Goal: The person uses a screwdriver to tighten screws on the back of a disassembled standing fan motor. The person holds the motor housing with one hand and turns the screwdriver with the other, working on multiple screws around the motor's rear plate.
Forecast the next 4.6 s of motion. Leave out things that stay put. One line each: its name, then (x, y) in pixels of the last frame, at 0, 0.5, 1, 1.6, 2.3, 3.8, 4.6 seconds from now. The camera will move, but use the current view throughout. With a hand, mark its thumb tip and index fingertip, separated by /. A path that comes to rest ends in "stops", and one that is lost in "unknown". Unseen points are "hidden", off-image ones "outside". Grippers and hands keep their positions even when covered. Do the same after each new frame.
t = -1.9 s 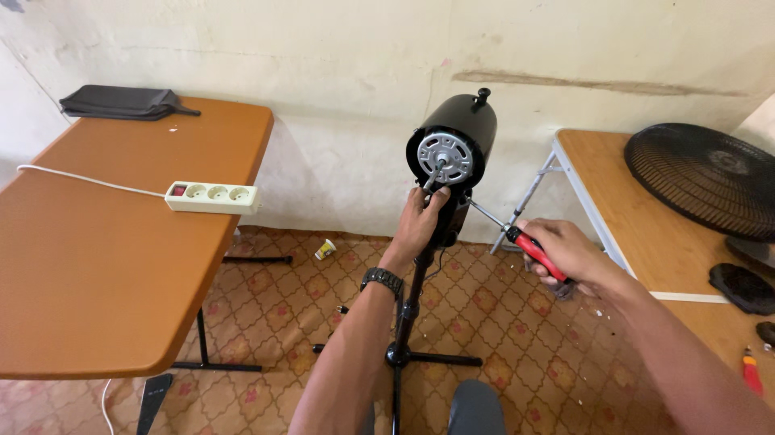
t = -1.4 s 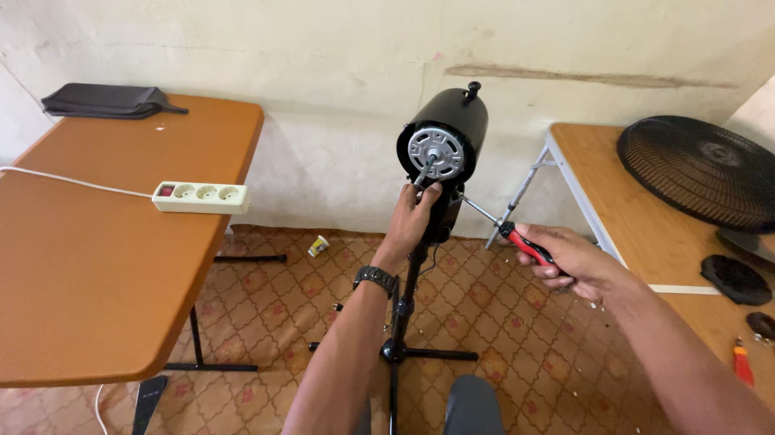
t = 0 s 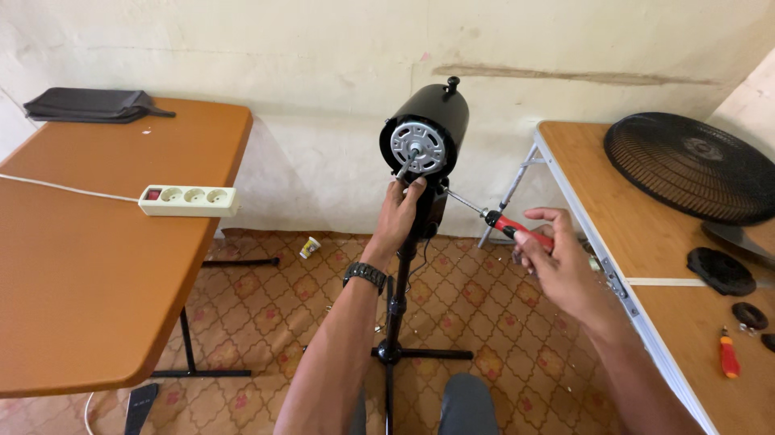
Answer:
right hand: (520, 236)/(524, 219) (508, 239)/(532, 203) (508, 236)/(495, 238) (510, 229)/(515, 204) (504, 240)/(511, 228) (501, 220)/(500, 248) (494, 239)/(501, 238)

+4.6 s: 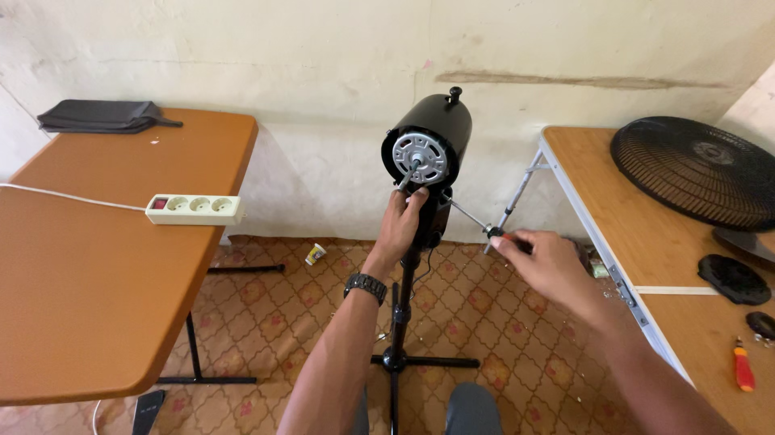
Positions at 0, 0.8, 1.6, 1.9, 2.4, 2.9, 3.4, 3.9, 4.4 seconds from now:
right hand: (498, 249)/(506, 248) (486, 254)/(485, 263) (509, 230)/(497, 247) (499, 243)/(504, 241) (506, 231)/(508, 259) (512, 229)/(510, 220) (503, 230)/(493, 244) (505, 235)/(500, 214) (499, 237)/(491, 242)

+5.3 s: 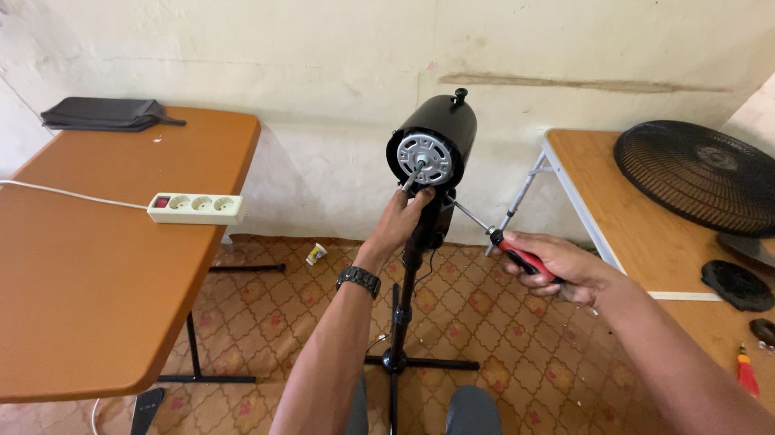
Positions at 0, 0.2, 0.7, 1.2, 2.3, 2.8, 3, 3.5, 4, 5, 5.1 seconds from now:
right hand: (508, 233)/(504, 253) (504, 247)/(510, 243) (509, 243)/(523, 223) (504, 252)/(516, 250) (496, 243)/(486, 249) (503, 245)/(522, 243) (510, 233)/(500, 247) (521, 234)/(512, 220) (503, 252)/(510, 258) (535, 250)/(545, 240) (529, 258)/(548, 242)

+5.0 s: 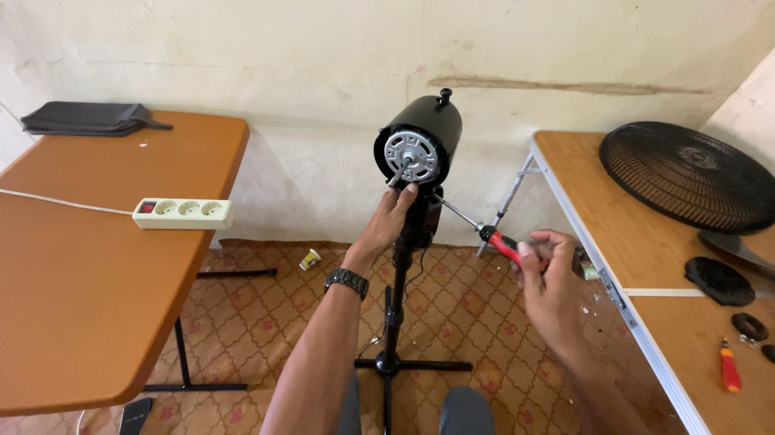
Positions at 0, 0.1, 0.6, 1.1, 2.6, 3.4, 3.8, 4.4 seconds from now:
red and black screwdriver: (489, 234) (487, 234) (493, 231) (491, 233) (748, 373) (763, 388) stops
right hand: (522, 245)/(531, 236) (516, 254)/(534, 237) (509, 249)/(540, 228) (512, 261)/(517, 244) (743, 393)/(747, 407) (660, 313)/(670, 316) (463, 215)/(467, 225) (440, 202)/(443, 218)

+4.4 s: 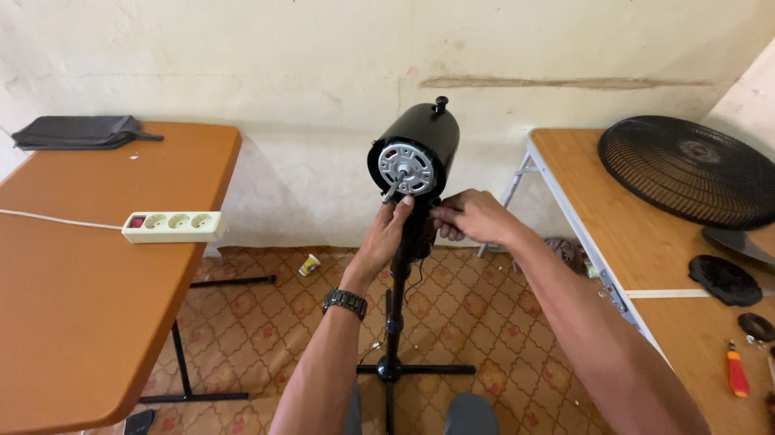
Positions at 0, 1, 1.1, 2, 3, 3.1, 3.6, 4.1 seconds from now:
right hand: (435, 211)/(439, 226) (435, 206)/(430, 224) (433, 210)/(433, 227) (438, 213)/(447, 221) (432, 215)/(448, 211) (437, 212)/(448, 215) (438, 207)/(438, 225) (446, 220)/(447, 210)

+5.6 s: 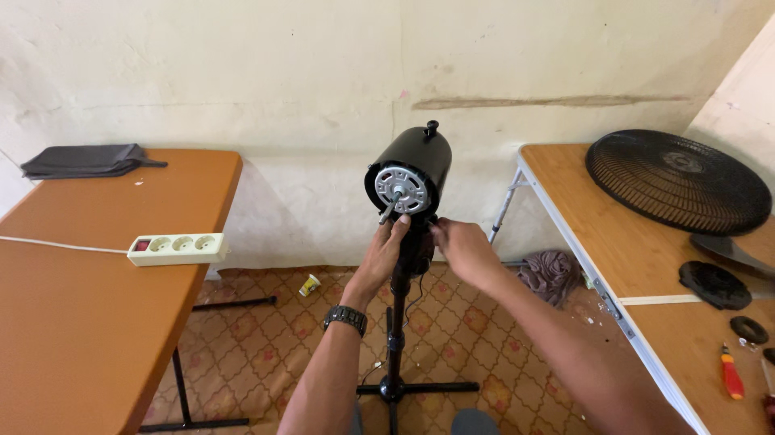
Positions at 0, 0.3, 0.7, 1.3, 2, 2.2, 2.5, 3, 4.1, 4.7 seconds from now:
left hand: (404, 217)/(405, 215) (401, 216)/(406, 220) (404, 214)/(407, 228) (402, 213)/(409, 214) (385, 217)/(400, 222) (386, 216)/(401, 224) (386, 218)/(401, 224) (381, 216)/(399, 227) (380, 214)/(396, 231) (382, 215)/(397, 224)
right hand: (435, 228)/(440, 238) (437, 229)/(444, 227) (435, 223)/(433, 243) (434, 228)/(440, 232) (438, 226)/(434, 229) (439, 218)/(445, 224) (404, 231)/(451, 139) (400, 203)/(435, 132) (441, 224)/(432, 251) (447, 222)/(435, 251)

